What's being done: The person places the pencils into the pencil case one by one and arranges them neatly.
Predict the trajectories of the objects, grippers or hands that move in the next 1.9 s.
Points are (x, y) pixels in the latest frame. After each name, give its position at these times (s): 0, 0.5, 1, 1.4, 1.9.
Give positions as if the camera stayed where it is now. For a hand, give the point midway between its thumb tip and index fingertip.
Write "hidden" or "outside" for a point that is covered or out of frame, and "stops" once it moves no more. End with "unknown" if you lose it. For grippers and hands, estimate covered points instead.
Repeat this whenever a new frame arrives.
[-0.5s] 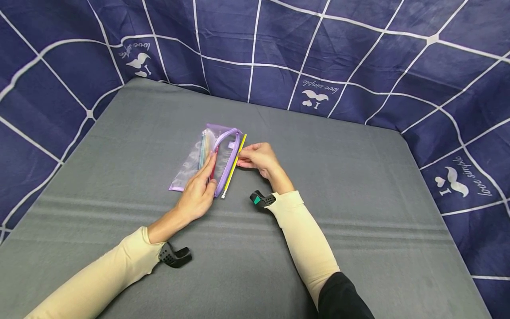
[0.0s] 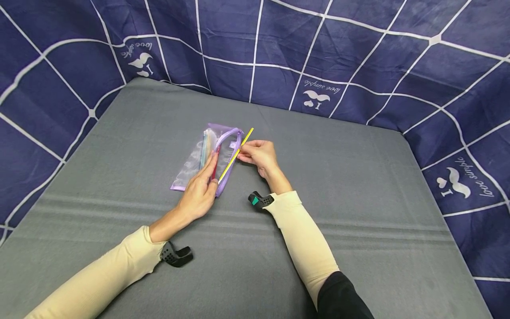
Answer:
yellow pencil: (235, 157) (229, 159) (225, 158) (220, 160) (217, 162)
right hand: (236, 148) (227, 154) (223, 153) (219, 152) (222, 148)

